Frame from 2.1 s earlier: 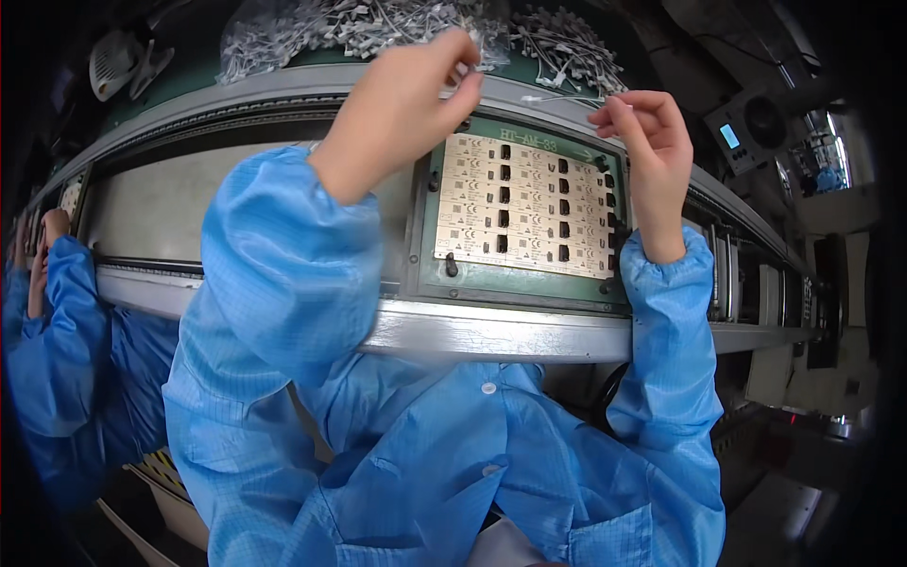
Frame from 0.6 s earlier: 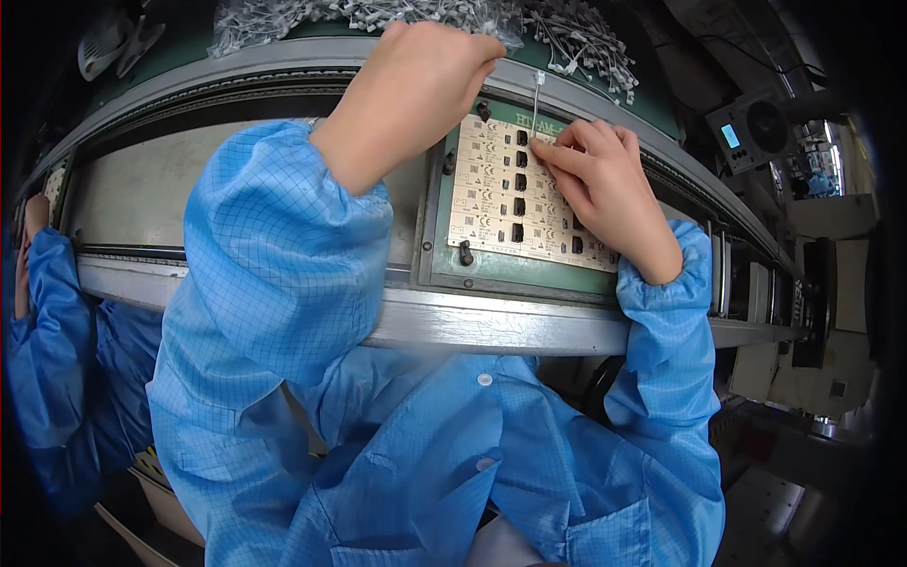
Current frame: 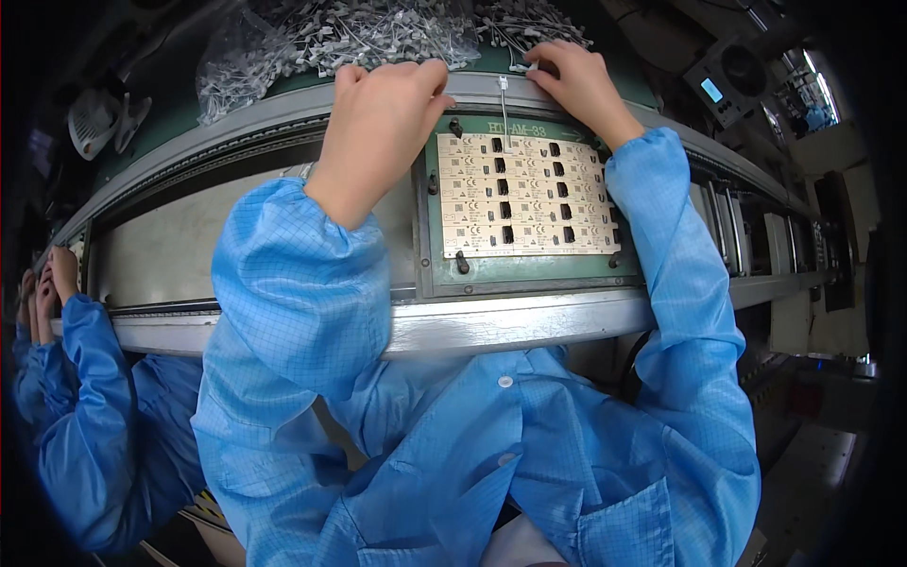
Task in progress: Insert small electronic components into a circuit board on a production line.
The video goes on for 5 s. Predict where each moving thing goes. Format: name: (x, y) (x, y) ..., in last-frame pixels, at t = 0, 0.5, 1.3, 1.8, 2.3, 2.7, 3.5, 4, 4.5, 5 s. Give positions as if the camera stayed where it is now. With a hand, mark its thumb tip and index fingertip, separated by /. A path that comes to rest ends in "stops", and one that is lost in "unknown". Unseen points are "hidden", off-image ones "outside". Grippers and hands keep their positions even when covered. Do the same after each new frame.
short white connector wire: hidden (429, 90) (430, 101) (439, 107) hidden hidden (433, 104) stops
short white connector wire: (524, 68) (594, 64) (592, 108) (604, 91) (604, 84) (594, 108) (544, 104) (539, 116) (543, 117) (547, 116)
short white connector wire: hidden hidden hidden hidden (499, 66) (496, 23) (447, 112) (434, 116) (439, 120) (440, 121)
left hand: (442, 92)/(432, 89) (434, 140)/(431, 134) (429, 144)/(427, 141) (441, 158)/(438, 150) (487, 67)/(484, 59) (484, 5)/outside (439, 162)/(444, 152) (439, 172)/(441, 167) stops
right hand: (530, 72)/(527, 58) (600, 83)/(592, 59) (578, 106)/(579, 95) (614, 81)/(593, 71) (602, 71)/(576, 71) (597, 76)/(574, 63) (575, 139)/(572, 129) (580, 154)/(578, 144) stops

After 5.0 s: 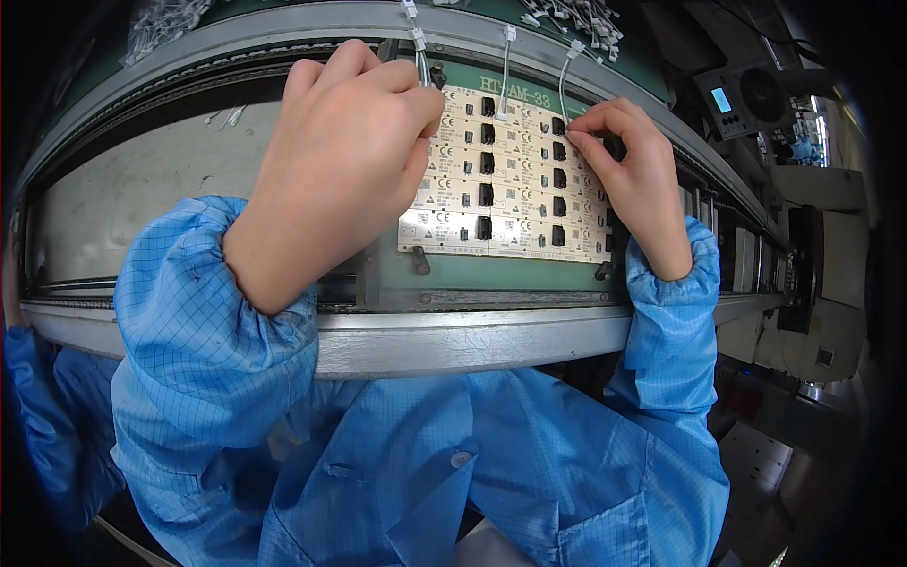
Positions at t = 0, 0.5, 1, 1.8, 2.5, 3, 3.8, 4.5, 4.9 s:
short white connector wire: hidden hidden hidden hidden hidden (654, 6) (507, 76) (502, 90) (506, 91)
left hand: (409, 134)/(415, 127) (399, 128)/(402, 124) (385, 118)/(386, 109) (392, 122)/(392, 117) (385, 148)/(388, 132) (567, 19)/outside outside (453, 82)/(455, 45) (450, 82)/(445, 58)
right hand: (580, 137)/(582, 130) (608, 71)/(598, 57) (597, 38)/(606, 42) (671, 25)/(657, 15) (672, 15)/(661, 9) (676, 45)/(678, 47) (516, 138)/(522, 131) (521, 148)/(521, 136) (526, 139)/(525, 123)

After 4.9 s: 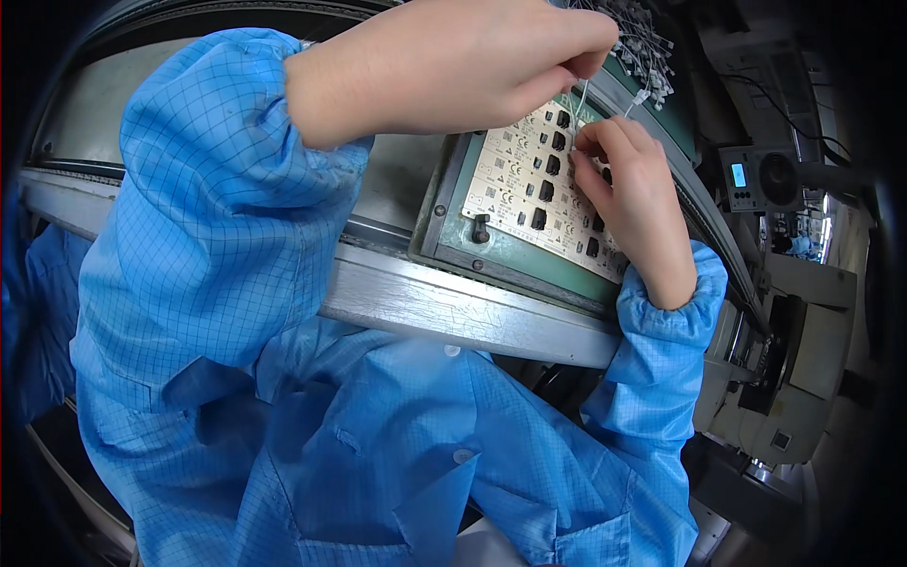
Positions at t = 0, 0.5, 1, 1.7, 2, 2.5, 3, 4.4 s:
short white connector wire: hidden hidden (559, 15) (500, 74) (507, 79) (505, 83) (514, 92) (514, 92)
left hand: (576, 77)/(576, 57) (573, 86)/(571, 66) (558, 80)/(571, 80) (465, 122)/(470, 117) (469, 126)/(474, 120) (472, 127)/(475, 120) (478, 128)/(486, 116) (537, 131)/(543, 123)
right hand: (582, 155)/(586, 141) (577, 157)/(583, 145) (606, 195)/(575, 160) (668, 81)/(672, 87) (713, 91)/(712, 88) (722, 103)/(721, 95) (712, 119)/(708, 107) unknown

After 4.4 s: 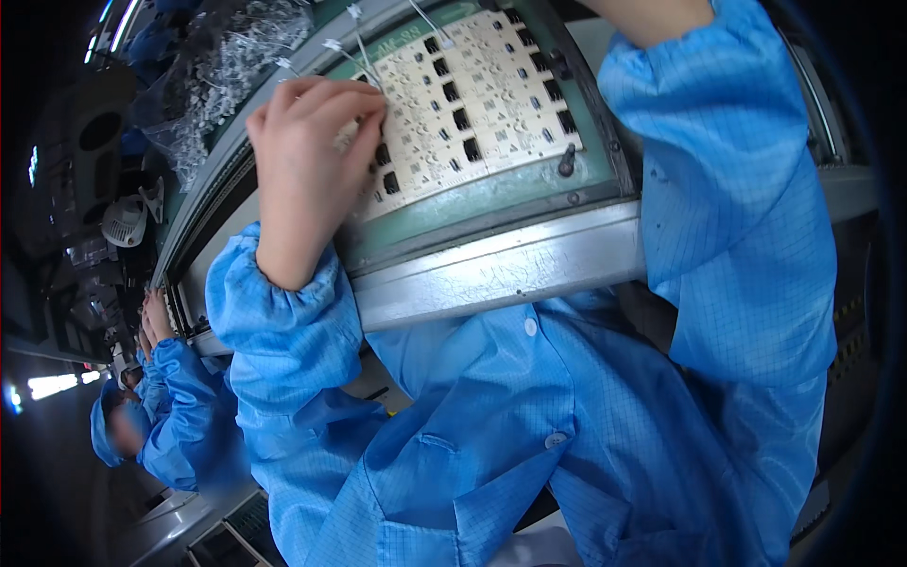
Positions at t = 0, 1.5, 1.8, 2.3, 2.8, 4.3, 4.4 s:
short white connector wire: hidden (407, 55) (409, 58) (403, 61) (401, 64) (388, 79) (388, 79)
left hand: (377, 115)/(378, 102) (132, 123)/(149, 95) (147, 121)/(166, 98) (154, 130)/(179, 107) (154, 129)/(178, 108) (360, 170)/(353, 167) (363, 171)/(357, 167)

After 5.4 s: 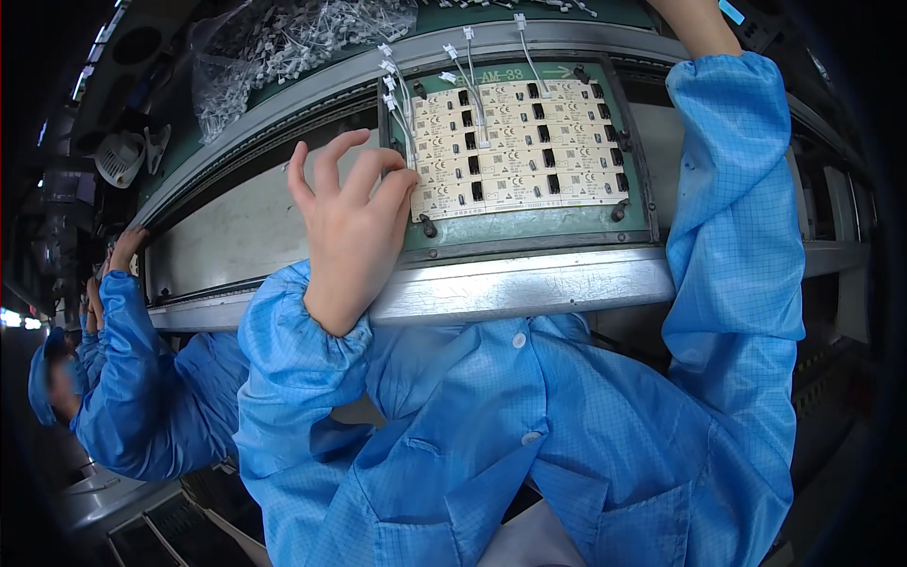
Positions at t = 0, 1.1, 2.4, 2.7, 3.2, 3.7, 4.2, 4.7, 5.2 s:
short white connector wire: hidden (464, 72) (432, 116) (431, 118) (446, 125) stops
short white connector wire: hidden hidden hidden (318, 70) (403, 131) (409, 118) (432, 158) (427, 159) (387, 173)
short white connector wire: hidden hidden hidden hidden (386, 98) (428, 81) (432, 115) (428, 128) (423, 129)
short white connector wire: hidden hidden hidden hidden (564, 1) outside outside (456, 142) (435, 148)
left hand: (403, 188)/(409, 180) outside (301, 52)/(315, 41) (336, 118)/(338, 94) (400, 191)/(406, 175) (392, 182)/(394, 169) (398, 196)/(403, 186) (389, 192)/(392, 182) (329, 191)/(344, 182)
right hand: outside (507, 99)/(503, 87) (518, 158)/(509, 149) (527, 176)/(501, 158) (575, 1)/outside outside outside (464, 144)/(433, 136) (472, 125)/(442, 111)

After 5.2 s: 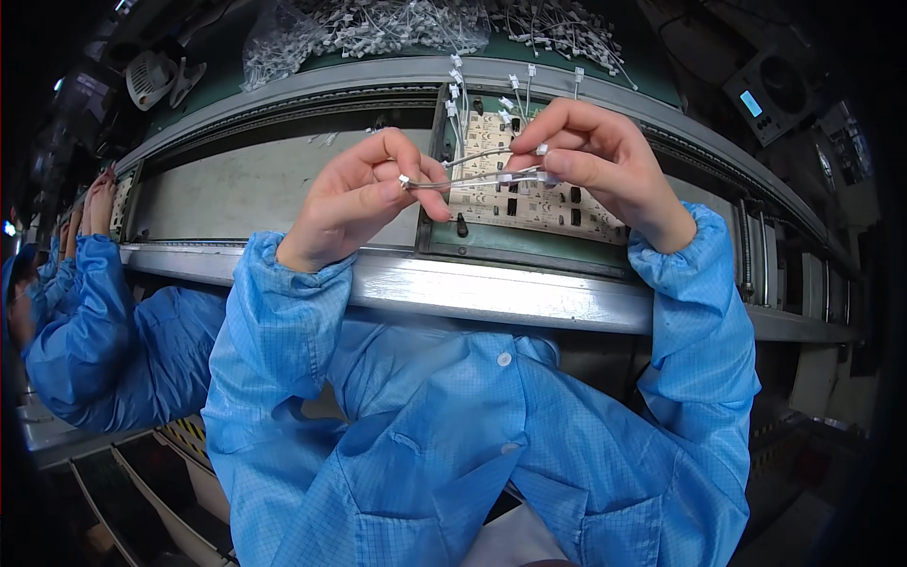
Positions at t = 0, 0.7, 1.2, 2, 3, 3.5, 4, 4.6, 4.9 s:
short white connector wire: (453, 183) (436, 188) (459, 169) (450, 164) hidden hidden hidden (460, 130) (460, 130)
short white connector wire: (493, 153) (526, 133) (540, 141) (540, 141) (533, 86) (512, 117) (534, 125) (536, 156) (528, 159)
short white connector wire: (503, 174) (533, 111) (548, 80) (592, 63) (583, 111) (582, 125) stops
left hand: (397, 183)/(405, 178) (412, 191)/(423, 182) (434, 215)/(449, 205) (424, 221)/(436, 214) (518, 105)/(523, 94) (522, 121)/(531, 105) (534, 181)/(537, 175) (518, 209)/(519, 205) (513, 205)/(520, 201)
right hand: (543, 166)/(516, 144) (542, 144)/(522, 125) (562, 121)/(546, 94) (602, 68)/(599, 63) (610, 149)/(611, 141) (601, 169)/(604, 162) (630, 90)/(641, 85) (670, 65)/(678, 71) (667, 64)/(677, 69)

